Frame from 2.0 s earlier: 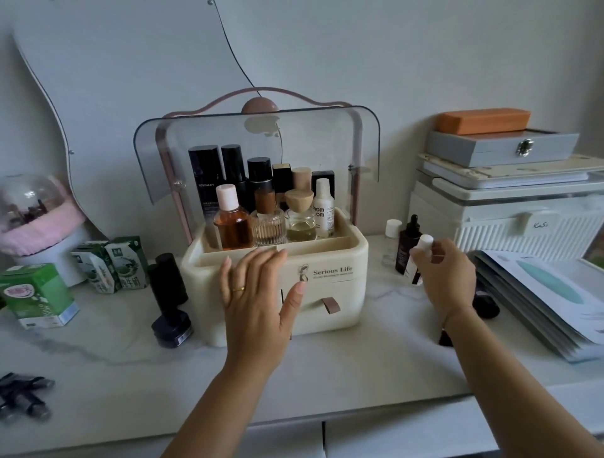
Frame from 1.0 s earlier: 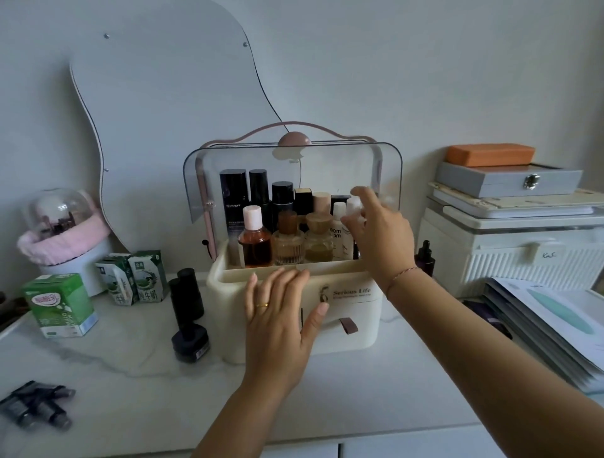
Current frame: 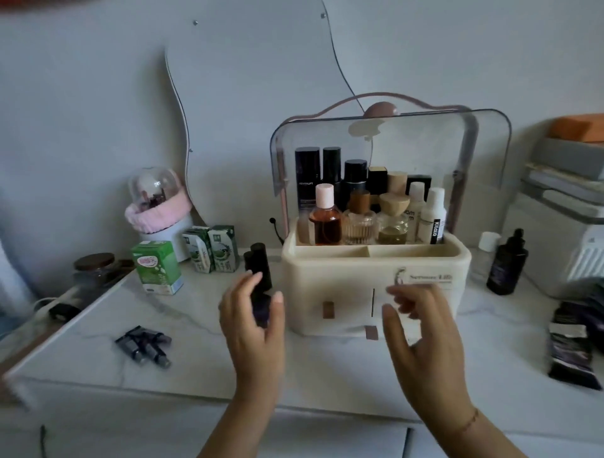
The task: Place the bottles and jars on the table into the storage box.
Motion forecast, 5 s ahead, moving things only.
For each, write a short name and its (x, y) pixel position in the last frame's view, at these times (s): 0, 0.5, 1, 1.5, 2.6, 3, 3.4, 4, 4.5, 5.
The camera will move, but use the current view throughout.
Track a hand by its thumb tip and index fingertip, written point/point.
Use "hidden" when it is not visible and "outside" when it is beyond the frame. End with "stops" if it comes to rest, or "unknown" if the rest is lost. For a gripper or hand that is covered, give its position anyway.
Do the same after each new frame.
slim black bottle: (251, 265) (250, 268) (230, 261) (275, 250) (299, 231) stops
thicker black bottle: (261, 265) (261, 266) (245, 252) (312, 240) (344, 232) (327, 230) (321, 230) stops
small dark blue jar: (261, 309) (261, 309) (261, 309) (261, 309) (261, 309) (262, 309) (258, 310) (355, 288) (360, 233) (354, 243)
left hand: (277, 290)/(262, 270) (267, 270)/(261, 257) (253, 252)/(243, 250) (323, 269)/(322, 241) (319, 230)/(304, 212) (274, 316)/(255, 286) (274, 319)/(259, 292) (360, 315)/(341, 262) (313, 270)/(300, 249) (308, 275)/(300, 248)
right hand: (383, 303)/(385, 291) (357, 334)/(356, 351) (354, 338)/(353, 352) (310, 273)/(308, 230) (337, 243)/(341, 227) (331, 243)/(334, 230) (329, 242)/(328, 236) (351, 316)/(333, 261) (349, 245)/(354, 220) (344, 249)/(347, 234)

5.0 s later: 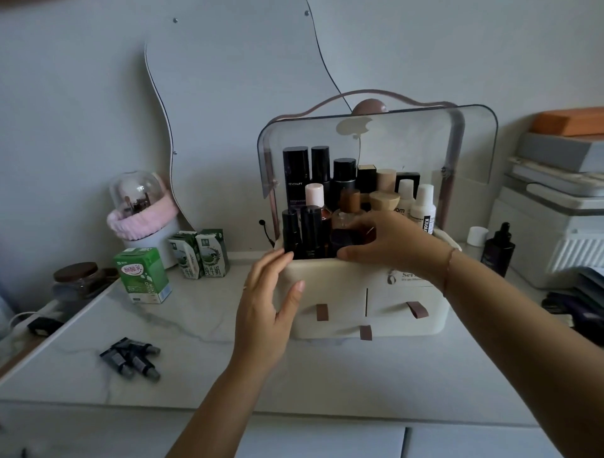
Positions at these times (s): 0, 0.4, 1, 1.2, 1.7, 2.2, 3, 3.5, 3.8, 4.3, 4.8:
dark dropper bottle: (497, 251) (497, 251) (497, 251) (497, 251) (504, 253) (392, 214) (386, 225) stops
clear bottle with white cap: (475, 245) (475, 245) (475, 245) (475, 245) (475, 245) (475, 245) (475, 245) (486, 240) (496, 214) (428, 222) (420, 223)
left hand: (301, 278)/(291, 250) (299, 280)/(291, 249) (321, 286)/(302, 249) (362, 284)/(350, 252) (361, 268)/(359, 248) (357, 269)/(355, 250) (365, 272)/(362, 251) stops
right hand: (336, 250)/(338, 234) (338, 249)/(334, 227) (406, 237)/(399, 223) (500, 236)/(521, 226) (497, 251)/(509, 246) (383, 226)/(387, 192) (496, 223)/(514, 213) (478, 239)/(488, 233) (483, 227)/(494, 204) (417, 228)/(423, 217) (417, 236)/(429, 217)

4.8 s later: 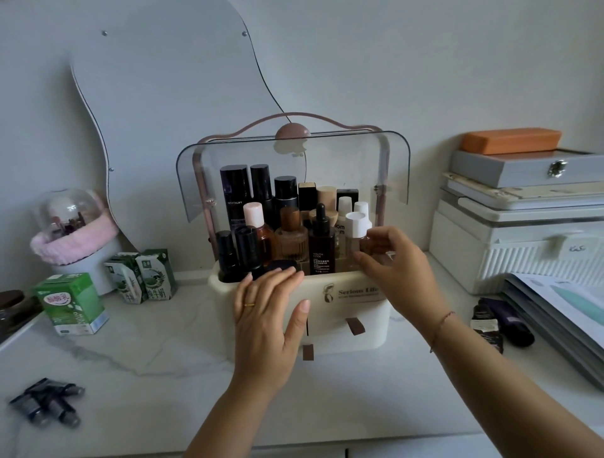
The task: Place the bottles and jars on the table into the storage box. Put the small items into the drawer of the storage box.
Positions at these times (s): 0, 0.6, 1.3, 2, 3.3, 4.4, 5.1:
small cream drawer with pink tab: (263, 330) (263, 330) (262, 365) (274, 387) (274, 387) (274, 387) (255, 358)
bunch of small dark tubes: (47, 401) (47, 401) (47, 401) (47, 401) (43, 375) (248, 350) (235, 333)
left hand: (302, 294)/(302, 270) (253, 341)/(226, 329) (261, 374)/(269, 384) (68, 419)/(76, 422) outside (247, 329)/(241, 312) (235, 370)/(210, 328)
right hand: (352, 253)/(364, 234) (363, 334)/(385, 322) (324, 369)/(322, 339) (320, 452)/outside (19, 389)/(42, 376) (255, 323)/(264, 313) (294, 367)/(310, 350)

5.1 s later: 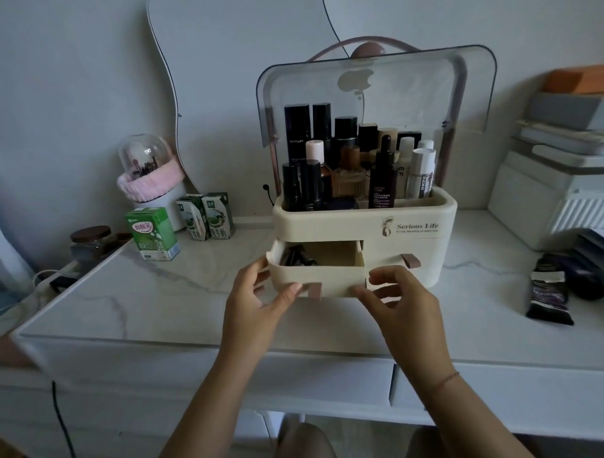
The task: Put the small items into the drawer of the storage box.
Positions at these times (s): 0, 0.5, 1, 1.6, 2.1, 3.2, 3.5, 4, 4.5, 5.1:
small cream drawer with pink tab: (316, 278) (319, 257) stops
small cream drawer with tilted pink tab: (407, 255) (407, 255) (408, 256) (444, 301) (437, 311) (440, 313) (436, 316) (442, 309) (448, 310) (434, 310)
crumpled dark tube: (549, 292) (549, 292) (549, 292) (549, 292) (558, 290) (462, 265) (426, 268) stops
purple tube with black cap: (581, 275) (581, 275) (581, 275) (581, 275) (581, 275) (581, 275) (581, 275) (577, 275) (565, 265) (439, 271)
left hand: (300, 285)/(274, 253) (307, 264)/(280, 242) (327, 273)/(302, 252) (409, 288)/(396, 282) (404, 299)/(376, 263) (406, 291)/(388, 265) (412, 289)/(384, 248) (418, 284)/(403, 258) (439, 286)/(408, 298) (412, 299)/(376, 250)
right hand: (352, 287)/(368, 275) (357, 266)/(359, 286) (411, 255)/(398, 269) (471, 298)/(477, 290) (526, 293)/(570, 280) (454, 259)/(455, 245) (410, 277)/(409, 269) (563, 291)/(586, 274) (581, 270)/(591, 251) (448, 263)/(450, 255)

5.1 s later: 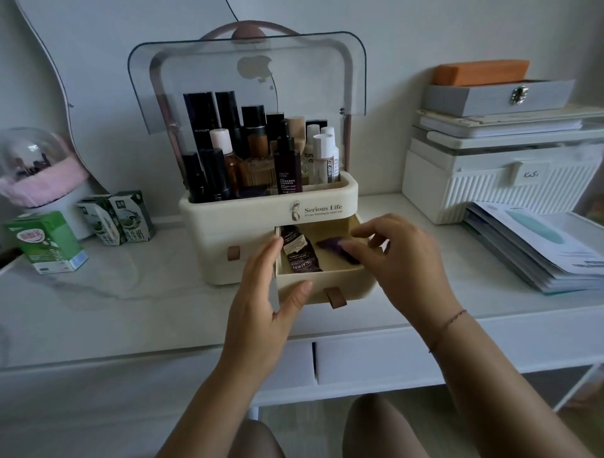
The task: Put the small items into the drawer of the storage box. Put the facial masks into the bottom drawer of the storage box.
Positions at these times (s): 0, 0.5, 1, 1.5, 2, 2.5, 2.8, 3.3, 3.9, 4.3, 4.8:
small cream drawer with tilted pink tab: (329, 284) (325, 260) (316, 237) stops
purple tube with black cap: (340, 248) (334, 236) hidden hidden hidden hidden hidden hidden hidden hidden hidden
wide cream drawer: (226, 275) (226, 275) (226, 275) (226, 275) (268, 269) (280, 319) (281, 317) (284, 310) stops
thick stack of facial mask packets: (539, 238) (539, 238) (539, 238) (539, 238) (539, 238) (539, 238) (539, 238) (539, 238) (530, 241) (528, 239) (527, 219)
left hand: (311, 277)/(281, 234) (293, 262)/(220, 224) (280, 244)/(186, 229) (246, 260)/(187, 234) (232, 280)/(193, 255) (206, 310)/(179, 278) (219, 316)/(181, 284) (329, 259)/(287, 215) (526, 226)/(502, 234) (526, 224)/(515, 230) (518, 226)/(502, 205)
right hand: (345, 240)/(348, 232) (349, 266)/(369, 231) (330, 238)/(345, 219) (326, 261)/(348, 241) (278, 265)/(285, 288) (305, 318)/(316, 340) (334, 306)/(369, 264) (445, 274)/(461, 244) (565, 250)/(572, 241) (567, 246)/(567, 237) (559, 217)/(563, 207)

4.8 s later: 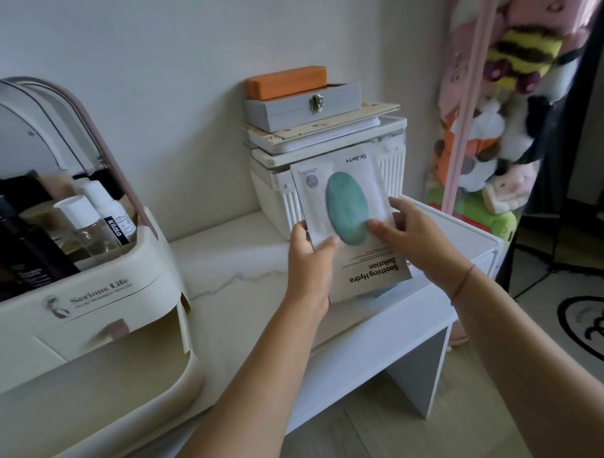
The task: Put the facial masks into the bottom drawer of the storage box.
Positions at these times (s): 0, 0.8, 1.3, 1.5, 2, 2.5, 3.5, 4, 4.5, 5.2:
thick stack of facial mask packets: (351, 224) (282, 243) (240, 263) (207, 282) (118, 368) (126, 380) (103, 374) (110, 364) (67, 389) (67, 389)
thin stack of facial mask packets: hidden (356, 274) (356, 274) (356, 274) (356, 274) (356, 274) (356, 274) (356, 274) (356, 274) (369, 253)
left hand: (337, 237)/(322, 218) (254, 221)/(222, 184) (197, 247)/(185, 217) (103, 286)/(99, 257) outside outside/(21, 424) outside/(20, 442) outside (123, 327)/(140, 290) (339, 240)/(338, 245)
right hand: (366, 220)/(375, 205) (297, 270)/(296, 252) (275, 263)/(274, 251) (225, 259)/(245, 231) (134, 343)/(145, 314) (88, 452)/(112, 380) (60, 457)/(87, 413) (122, 410)/(142, 388) (267, 293)/(276, 265) (384, 263)/(394, 229)

